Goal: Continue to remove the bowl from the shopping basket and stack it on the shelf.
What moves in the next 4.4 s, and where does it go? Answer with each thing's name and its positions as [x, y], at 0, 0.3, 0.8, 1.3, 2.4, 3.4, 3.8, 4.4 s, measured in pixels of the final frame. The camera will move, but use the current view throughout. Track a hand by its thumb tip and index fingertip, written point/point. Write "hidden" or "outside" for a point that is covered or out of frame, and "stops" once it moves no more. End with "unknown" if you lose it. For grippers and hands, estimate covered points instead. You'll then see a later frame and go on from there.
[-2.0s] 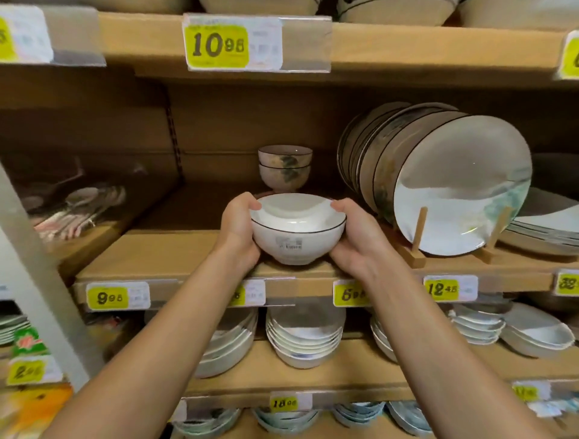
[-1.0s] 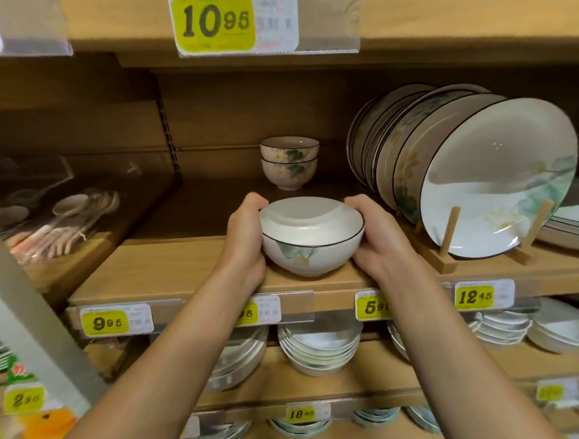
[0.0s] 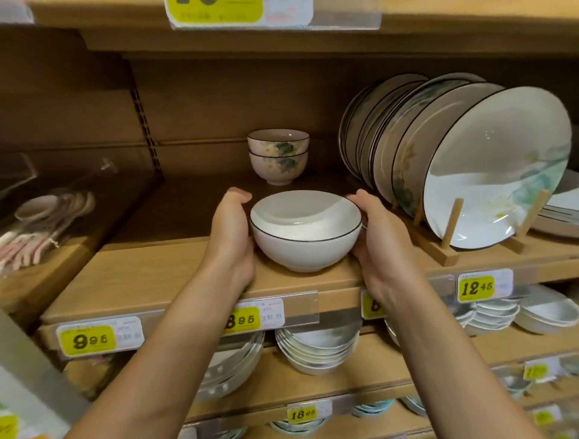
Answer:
white floral bowl with dark rim: [306, 230] [310, 228] [313, 227] [316, 228] [285, 109] [277, 128] stops
left hand: [256, 198]/[265, 199] [261, 212]/[279, 207] [255, 214]/[272, 206] [275, 233]/[262, 211] [261, 107]/[261, 101] [263, 139]/[267, 131] [264, 144]/[265, 133] [250, 143]/[258, 133]
right hand: [351, 193]/[338, 195] [347, 197]/[339, 201] [351, 188]/[342, 190] [354, 224]/[350, 195] [295, 114]/[302, 97] [276, 135]/[287, 123] [274, 135]/[288, 124] [285, 137]/[302, 125]

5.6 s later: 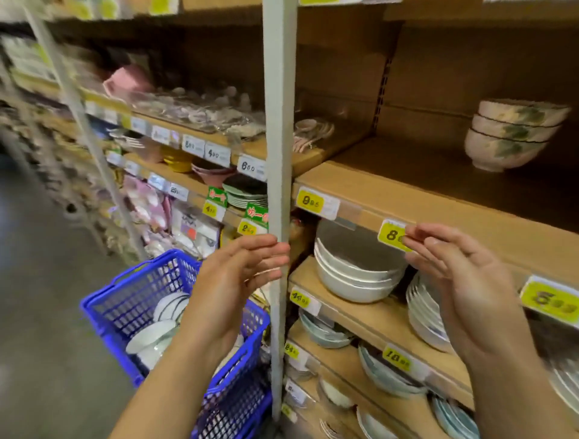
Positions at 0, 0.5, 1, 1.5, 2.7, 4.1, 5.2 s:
white floral bowl with dark rim: [150, 338] [150, 338] [150, 338] [150, 338] [148, 326] [97, 212] outside
left hand: [253, 259]/[275, 243] [9, 342]/[30, 329] outside [75, 276]/[85, 273] [145, 313]/[159, 316] [117, 186]/[119, 186] [231, 384]/outside
right hand: [423, 241]/[417, 228] [170, 303]/[155, 299] [121, 314]/[115, 313] [161, 302]/[157, 308] [164, 323]/[180, 315] [107, 212]/[126, 205] outside

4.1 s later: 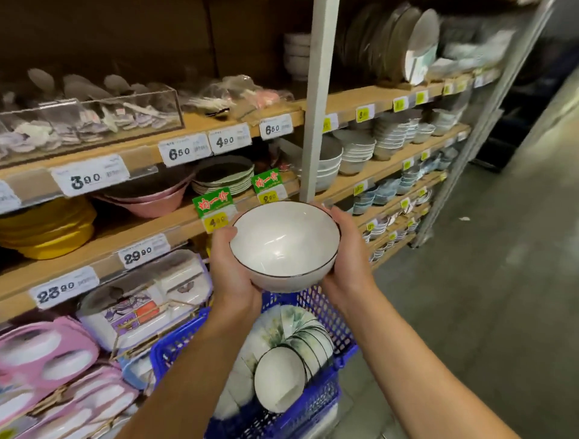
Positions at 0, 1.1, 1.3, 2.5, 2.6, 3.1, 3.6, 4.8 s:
white floral bowl with dark rim: [285, 245] [511, 161] [481, 139] [373, 77] stops
left hand: [233, 227]/[257, 212] [477, 140]/[499, 136] [452, 119]/[463, 115] [359, 73]/[354, 69] [358, 74]/[352, 70] [359, 72]/[351, 70] [355, 76]/[353, 70] [359, 72]/[355, 67]
right hand: [325, 209]/[302, 205] [544, 140]/[535, 138] [509, 118]/[499, 116] [372, 70]/[364, 69] [370, 70]/[364, 68] [376, 74]/[372, 54] [383, 68]/[378, 59] [379, 69]/[372, 65]

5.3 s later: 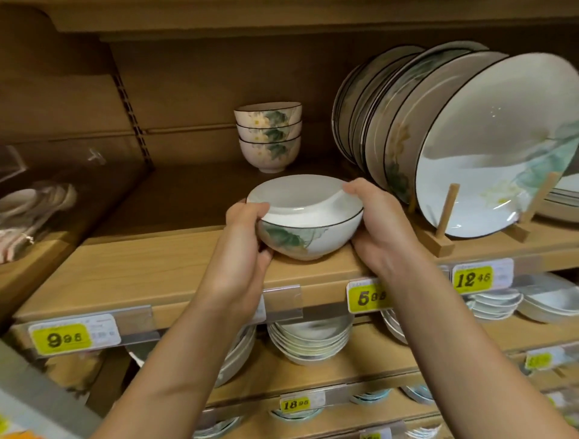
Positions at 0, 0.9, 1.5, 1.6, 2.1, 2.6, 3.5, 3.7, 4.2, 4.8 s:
white floral bowl with dark rim: [305, 216] [295, 210] [263, 89] [262, 79] [263, 80] [264, 96] [265, 99] [263, 97] [237, 107] [237, 107]
left hand: [265, 208]/[268, 202] [271, 233]/[244, 187] [229, 86]/[235, 80] [232, 74]/[236, 68] [242, 71]/[240, 62] [246, 98]/[246, 91] [240, 102]/[252, 104] [228, 102]/[238, 104] [155, 153]/[177, 140] outside
right hand: [339, 191]/[331, 185] [344, 211]/[332, 183] [292, 72]/[292, 63] [290, 60]/[290, 51] [291, 62]/[280, 71] [292, 87]/[279, 95] [296, 78]/[288, 94] [295, 82]/[287, 94] [299, 138]/[288, 131] [275, 428]/[229, 416]

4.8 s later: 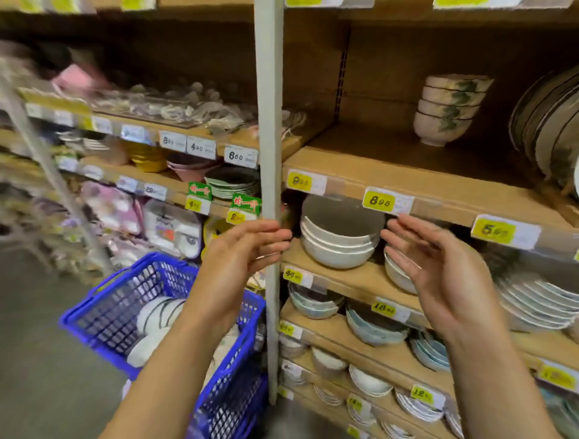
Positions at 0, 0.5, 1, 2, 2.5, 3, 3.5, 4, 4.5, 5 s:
white floral bowl with dark rim: [147, 349] [147, 349] [147, 349] [150, 348] [153, 355] [151, 306] [126, 240] [99, 214] [134, 308] [302, 422]
left hand: [258, 237]/[276, 226] [45, 361]/[66, 342] outside [140, 338]/[142, 340] [142, 343]/[152, 345] [141, 304]/[150, 307] [134, 234]/[142, 238] [108, 187]/[122, 189] [158, 249]/[163, 256] [303, 320]/[340, 321]
right hand: [418, 230]/[397, 216] [232, 329]/[216, 326] [138, 336]/[128, 346] [177, 336]/[184, 334] [179, 339]/[185, 336] [171, 302]/[178, 291] [150, 238]/[158, 224] [143, 214]/[161, 206] [205, 323]/[214, 299] outside/[392, 428]

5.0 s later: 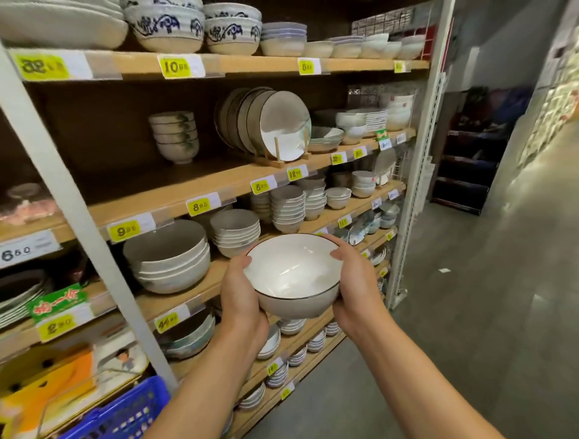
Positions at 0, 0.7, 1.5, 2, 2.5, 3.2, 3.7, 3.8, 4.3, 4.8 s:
white floral bowl with dark rim: [294, 274] [254, 184] [216, 165] stops
left hand: [251, 258]/[265, 242] [226, 173]/[231, 169] [192, 160]/[196, 155] [194, 160]/[197, 157] [182, 155]/[172, 158] [199, 157]/[192, 154] [193, 156]/[193, 157] [192, 153]/[195, 152] [195, 158]/[197, 157] [211, 171]/[184, 159]
right hand: [330, 258]/[313, 236] [276, 171]/[267, 161] [228, 153]/[223, 147] [230, 148]/[231, 136] [232, 146]/[229, 146] [231, 151]/[225, 149] [235, 144]/[231, 144] [231, 146]/[230, 145] [229, 151]/[226, 146] [239, 156]/[227, 151]

